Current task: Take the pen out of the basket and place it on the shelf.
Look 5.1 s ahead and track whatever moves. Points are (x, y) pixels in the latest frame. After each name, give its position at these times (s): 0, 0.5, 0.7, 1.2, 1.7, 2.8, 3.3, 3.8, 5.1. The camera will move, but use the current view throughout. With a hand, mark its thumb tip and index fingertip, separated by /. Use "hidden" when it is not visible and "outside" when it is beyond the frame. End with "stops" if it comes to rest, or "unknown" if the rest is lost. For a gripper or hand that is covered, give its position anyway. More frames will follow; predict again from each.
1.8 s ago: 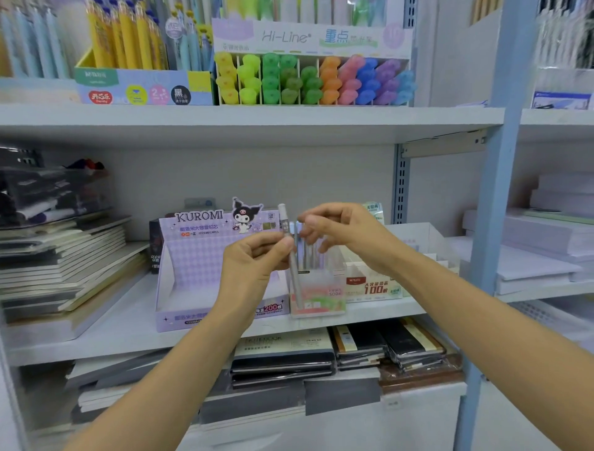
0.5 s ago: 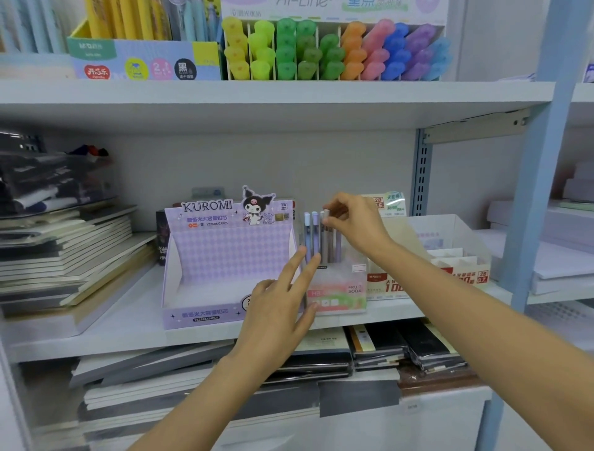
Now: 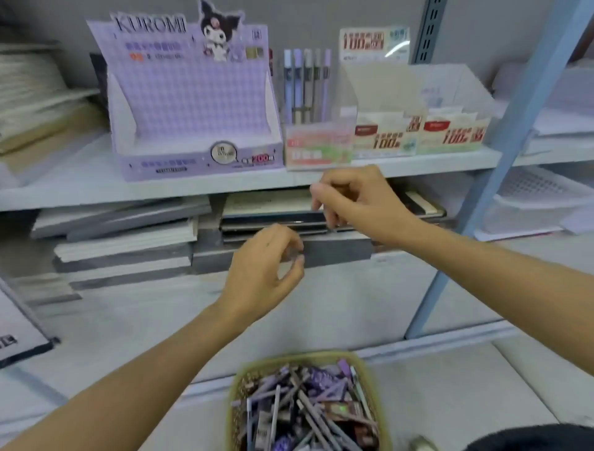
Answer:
grey pen: hidden hidden hidden hidden hidden (294, 402) (304, 336) (317, 219) (321, 81)
light blue pen: hidden hidden hidden (344, 420) (301, 376) (269, 372) (293, 317) (306, 174) (254, 29)
pale pink pen: hidden hidden hidden (320, 383) (318, 354) (267, 437) (283, 371) hidden (257, 99)
light blue pen: hidden hidden hidden (333, 408) (300, 396) (264, 384) (286, 334) (294, 204) (243, 61)
mint green pen: (275, 416) (275, 416) (275, 416) (284, 404) (291, 413) (257, 410) (274, 374) (277, 222) (234, 134)
left hand: (298, 253)/(298, 249) outside/(298, 445) outside/(298, 442) (293, 396)/(297, 400) (299, 390)/(308, 401) (273, 382)/(276, 397) (297, 338)/(298, 347) (310, 212)/(318, 220) (262, 62)/(278, 77)
right hand: (311, 184)/(314, 207) (324, 421)/(337, 421) (309, 428)/(330, 423) (324, 394)/(325, 398) (317, 369)/(318, 384) (306, 393)/(307, 386) (311, 315)/(305, 302) (336, 168)/(325, 177) (318, 46)/(320, 31)

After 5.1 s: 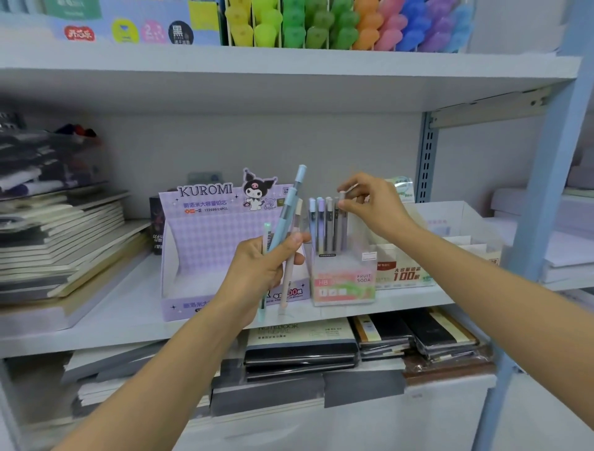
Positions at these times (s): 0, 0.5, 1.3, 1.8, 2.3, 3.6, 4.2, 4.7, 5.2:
light blue pen: (290, 205) (309, 211) (360, 212) (354, 217) (349, 225) (348, 230) stops
pale pink pen: (291, 256) (303, 268) (293, 260) (300, 263) (300, 259) (324, 222) (314, 230) (313, 225) (313, 225)
light blue pen: (280, 228) (294, 237) (281, 232) (286, 236) (285, 237) (275, 238) (281, 240) (324, 197) (332, 225)
mint green pen: (265, 270) (278, 284) (268, 280) (272, 281) (270, 282) (254, 281) (256, 286) (277, 282) (277, 278)
left hand: (296, 231)/(308, 236) (314, 240)/(325, 250) (306, 236)/(305, 249) (311, 243)/(310, 248) (314, 242)/(307, 244) (268, 229)/(281, 244) (273, 233)/(289, 245) (281, 241)/(289, 246) (290, 248)/(304, 247)
right hand: (337, 200)/(339, 190) (326, 174)/(310, 183) (373, 181)/(368, 176) (362, 188)/(356, 181) (352, 198)/(348, 193) (328, 195)/(329, 193) (308, 194)/(312, 193) (357, 160)/(355, 158) (334, 202)/(337, 200)

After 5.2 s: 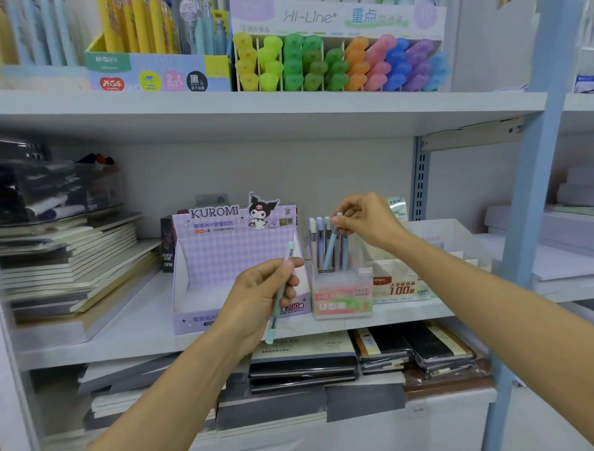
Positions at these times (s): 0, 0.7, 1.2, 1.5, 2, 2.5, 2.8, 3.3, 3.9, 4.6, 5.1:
mint green pen: (280, 292) (291, 298) (310, 245) (316, 268) (344, 218) (339, 241) (333, 242) (331, 251) stops
left hand: (291, 264)/(304, 263) (310, 276)/(309, 264) (296, 241)/(298, 235) (317, 250)/(312, 249) (326, 289)/(321, 256) (324, 311)/(316, 257) (323, 313)/(318, 260) (329, 409)/(331, 396) outside outside outside
right hand: (332, 221)/(335, 219) (310, 250)/(304, 247) (352, 264)/(342, 263) (341, 229)/(331, 233) (372, 178)/(367, 174) (347, 212)/(343, 210) (332, 219)/(332, 213) (338, 342)/(341, 356) outside outside outside

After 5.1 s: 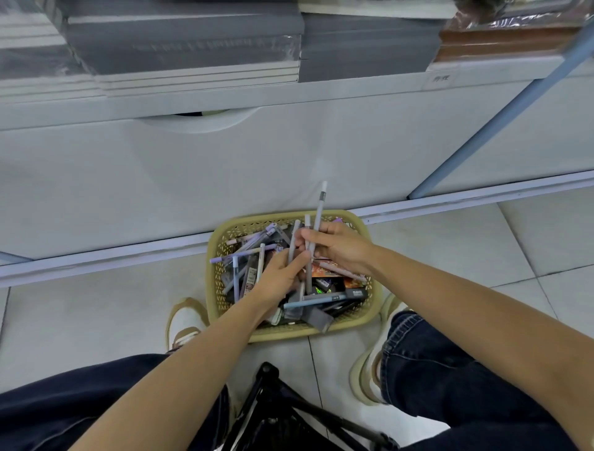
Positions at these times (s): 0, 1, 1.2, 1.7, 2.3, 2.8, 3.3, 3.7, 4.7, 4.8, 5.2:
grey pen: hidden (302, 289) (301, 292) (328, 211) (350, 181) (351, 1) hidden hidden hidden hidden hidden
light blue pen: (317, 301) (317, 301) (309, 306) (325, 200) (337, 115) outside hidden hidden hidden hidden hidden
grey pen with white cap: (317, 221) (283, 249) (280, 248) (284, 205) (334, 100) outside hidden hidden hidden hidden hidden
pale lavender-grey pen: (307, 251) (277, 254) (274, 254) (275, 217) (298, 114) outside outside hidden hidden hidden hidden
grey pen with white tip: (293, 244) (274, 251) (273, 250) (270, 215) (287, 96) outside hidden hidden hidden hidden hidden
left hand: (310, 253)/(308, 263) (287, 266)/(282, 273) (284, 258)/(281, 279) (299, 218)/(291, 234) (329, 131)/(326, 171) outside outside unknown
right hand: (302, 232)/(294, 237) (309, 292)/(311, 285) (318, 306)/(317, 294) (316, 201)/(318, 205) (329, 105)/(323, 118) (367, 57)/(335, 50) outside unknown

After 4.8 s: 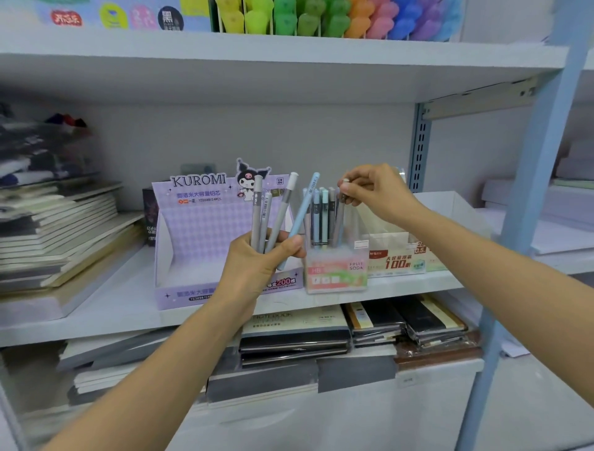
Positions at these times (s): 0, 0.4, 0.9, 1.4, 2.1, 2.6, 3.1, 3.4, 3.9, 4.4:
light blue pen: (300, 217) (303, 217) (301, 233) (302, 261) (350, 190) (352, 215) (345, 221) stops
grey pen with white cap: (281, 212) (282, 216) (237, 211) (286, 213) (285, 207) (304, 215) (312, 220) (318, 221) (328, 193) (325, 213)
pale lavender-grey pen: (265, 223) (264, 227) (229, 225) (266, 225) (268, 219) (271, 226) (274, 229) (288, 226) (275, 219) (282, 221)
grey pen with white tip: (256, 216) (256, 219) (220, 220) (254, 218) (260, 212) (262, 219) (267, 224) (279, 221) (268, 211) (274, 218)
left hand: (298, 234)/(290, 239) (300, 239)/(290, 244) (275, 229)/(276, 232) (308, 232)/(302, 242) (285, 223)/(296, 229) (296, 232)/(299, 232) (299, 234)/(298, 237) (303, 229)/(315, 239) (279, 228)/(288, 230) (284, 228)/(299, 231)
right hand: (342, 186)/(339, 184) (335, 185)/(336, 181) (348, 232)/(348, 232) (323, 237)/(317, 247) (377, 150)/(370, 147) (356, 186)/(351, 182) (348, 185)/(347, 179) (330, 192)/(317, 188) (355, 168)/(343, 166) (335, 187)/(325, 188)

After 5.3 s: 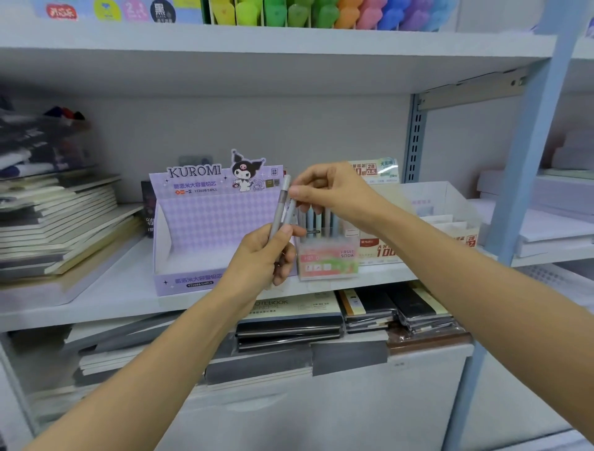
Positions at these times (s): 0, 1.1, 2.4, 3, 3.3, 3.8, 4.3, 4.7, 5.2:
pale lavender-grey pen: (288, 219) (304, 221) (311, 213) (319, 208) (319, 208) (319, 208) (319, 208) hidden hidden
grey pen with white tip: (278, 214) (282, 204) (282, 212) (311, 188) (338, 195) (326, 208) (328, 215) hidden hidden
left hand: (289, 225)/(304, 233) (304, 219)/(300, 217) (275, 224)/(289, 221) (289, 213)/(296, 207) (314, 262)/(313, 219) (307, 268)/(313, 221) (299, 283)/(306, 244) outside outside
right hand: (291, 191)/(291, 193) (306, 187)/(297, 188) (312, 192)/(314, 184) (328, 158)/(321, 166) (354, 159)/(350, 166) (322, 184)/(323, 190) (326, 184)/(327, 173) (320, 439)/(325, 441) outside

